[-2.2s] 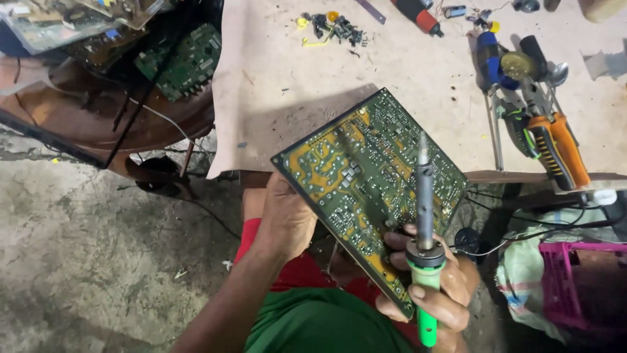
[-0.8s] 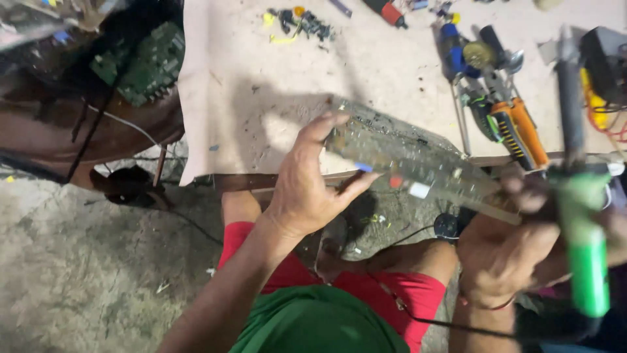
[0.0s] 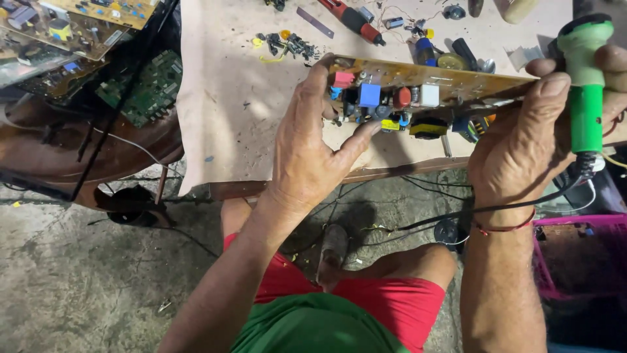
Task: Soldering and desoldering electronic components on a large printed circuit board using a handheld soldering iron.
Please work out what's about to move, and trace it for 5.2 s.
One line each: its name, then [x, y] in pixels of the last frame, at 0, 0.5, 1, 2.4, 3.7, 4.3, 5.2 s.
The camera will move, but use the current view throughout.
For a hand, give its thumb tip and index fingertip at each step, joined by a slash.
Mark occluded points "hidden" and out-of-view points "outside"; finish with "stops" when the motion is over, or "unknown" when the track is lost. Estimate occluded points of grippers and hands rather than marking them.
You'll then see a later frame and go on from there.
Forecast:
large green and orange circuit board: [431, 93] [429, 120] [407, 157] [333, 139] [331, 152] stops
green-handled soldering iron: [585, 47] [581, 71] [562, 134] [429, 152] [422, 278] [381, 276] [381, 270]
left hand: [378, 126]/[325, 62] [359, 150]/[342, 99] [335, 168]/[331, 139] [299, 176]/[284, 158] [284, 198]/[305, 177] [279, 200]/[287, 191] [277, 198]/[303, 177]
right hand: [561, 83]/[605, 60] [557, 124]/[572, 106] [524, 195]/[530, 155] [410, 185]/[427, 174] [435, 322]/[435, 311] [389, 311]/[401, 285] [393, 302]/[401, 278]

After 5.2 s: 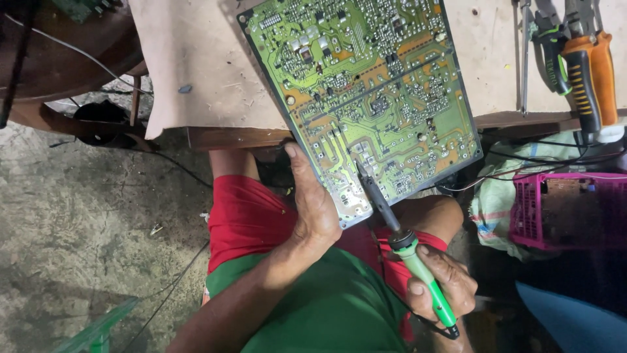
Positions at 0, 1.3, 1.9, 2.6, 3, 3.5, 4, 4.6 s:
left hand: [286, 154]/[319, 121] [283, 151]/[318, 121] [284, 150]/[319, 123] [283, 149]/[328, 115] [283, 150]/[321, 117] [282, 150]/[307, 121] [285, 151]/[293, 126] [285, 151]/[288, 134]

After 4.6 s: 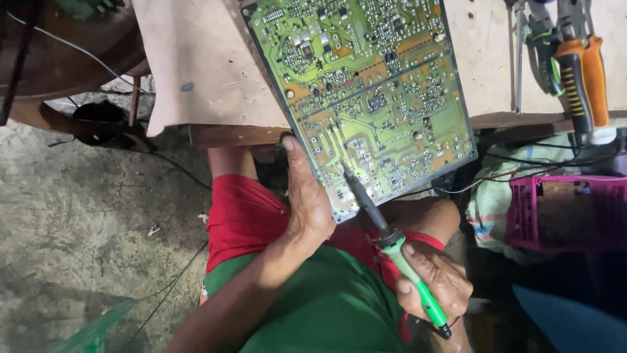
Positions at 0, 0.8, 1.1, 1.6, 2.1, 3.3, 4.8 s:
large green and orange circuit board: [360, 86] [363, 90] [363, 90] [368, 86] [370, 76] outside outside
green-handled soldering iron: [390, 240] [400, 239] [407, 240] [416, 218] [399, 198] outside outside
small black electronic component: hidden hidden hidden hidden hidden outside [546, 40]
left hand: [284, 149]/[288, 133] [328, 158]/[348, 154] [334, 149]/[353, 149] [337, 147]/[364, 152] [346, 161]/[362, 152] outside [536, 68]/[557, 11]
right hand: [403, 277]/[410, 251] [413, 279]/[421, 251] [420, 279]/[428, 251] [359, 232]/[384, 243] [370, 215]/[378, 216] outside [593, 123]/[598, 153]

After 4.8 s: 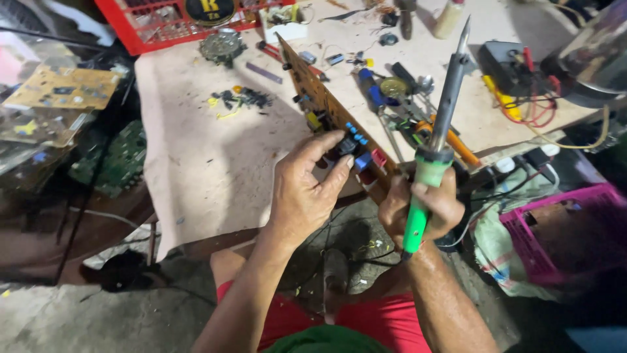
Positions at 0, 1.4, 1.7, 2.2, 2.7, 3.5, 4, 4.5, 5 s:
large green and orange circuit board: [338, 118] [296, 158] [296, 160] [289, 173] stops
green-handled soldering iron: [434, 153] [287, 248] [335, 257] [349, 280] [346, 279] [343, 280] [343, 280] [346, 269] [349, 272]
left hand: [351, 159]/[343, 134] [293, 211]/[286, 189] [282, 208]/[287, 200] [276, 226]/[273, 218] [287, 223]/[278, 211] [277, 224]/[270, 222] [282, 226]/[276, 211] [283, 222]/[280, 204] [280, 223]/[274, 209]
right hand: [406, 174]/[419, 189] [292, 294]/[289, 282] [329, 282]/[334, 266] [360, 310]/[369, 290] [355, 307]/[364, 289] [353, 306]/[361, 291] [354, 305]/[360, 291] [356, 299]/[354, 277] [361, 302]/[358, 278]

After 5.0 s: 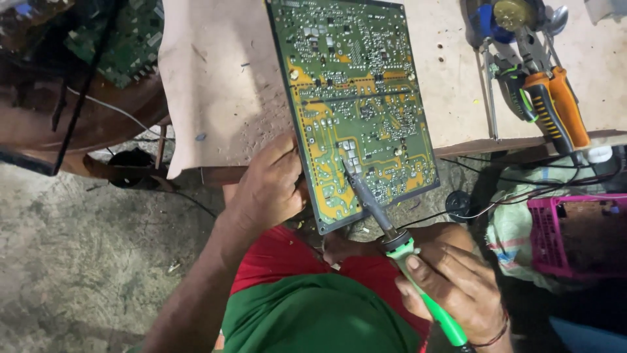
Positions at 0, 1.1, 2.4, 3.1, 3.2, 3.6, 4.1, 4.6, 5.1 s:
large green and orange circuit board: [355, 104] [353, 104] [349, 107] [349, 109] [349, 108] [347, 113] [363, 109] [371, 108] [364, 113]
green-handled soldering iron: [397, 243] [410, 242] [390, 251] [393, 253] [394, 253] [403, 254] [415, 180] [415, 159] [397, 180]
small black electronic component: hidden hidden hidden hidden hidden hidden hidden [274, 199] [295, 177]
left hand: [324, 166]/[322, 148] [325, 166]/[312, 158] [323, 169]/[302, 172] [322, 169]/[302, 175] [323, 169]/[306, 171] [314, 174]/[323, 154] [325, 168]/[332, 143] [278, 207]/[274, 198] [306, 195]/[302, 161]
right hand: [401, 279]/[409, 255] [418, 284]/[427, 259] [392, 287]/[405, 268] [393, 294]/[402, 274] [395, 295]/[404, 274] [402, 295]/[413, 270] [387, 205]/[411, 216] [405, 178]/[430, 191] [377, 201]/[390, 192]

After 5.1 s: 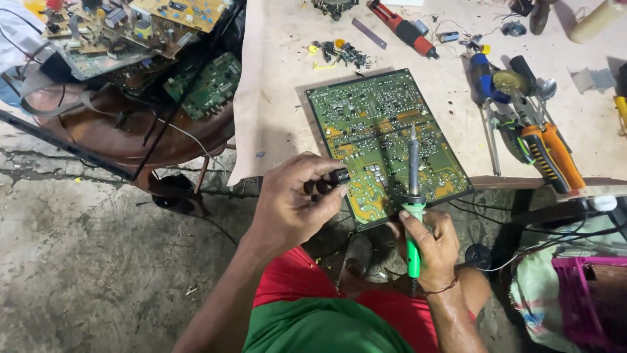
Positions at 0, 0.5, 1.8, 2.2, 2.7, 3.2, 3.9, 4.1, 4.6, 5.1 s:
green-handled soldering iron: [413, 203] [463, 234] [493, 273] [485, 272] [486, 273] [487, 276] [464, 294] [440, 314] [466, 304] [403, 213]
small black electronic component: [338, 176] [354, 160] [436, 89] [428, 88] [427, 92] [419, 96] [464, 49] [463, 48] [457, 53] [457, 53]
left hand: [345, 190]/[344, 166] [360, 172]/[356, 149] [444, 106]/[438, 77] [430, 98]/[440, 74] [429, 99]/[437, 76] [423, 103]/[436, 82] [460, 47]/[471, 42] [446, 46]/[459, 49] [446, 44]/[437, 37] [326, 187]/[321, 167]
right hand: [396, 222]/[408, 211] [437, 254]/[457, 245] [478, 291]/[488, 284] [472, 293]/[482, 285] [472, 290]/[481, 284] [469, 296]/[482, 287] [461, 293]/[458, 295] [455, 303]/[455, 305] [460, 292]/[469, 289] [375, 239]/[387, 234]

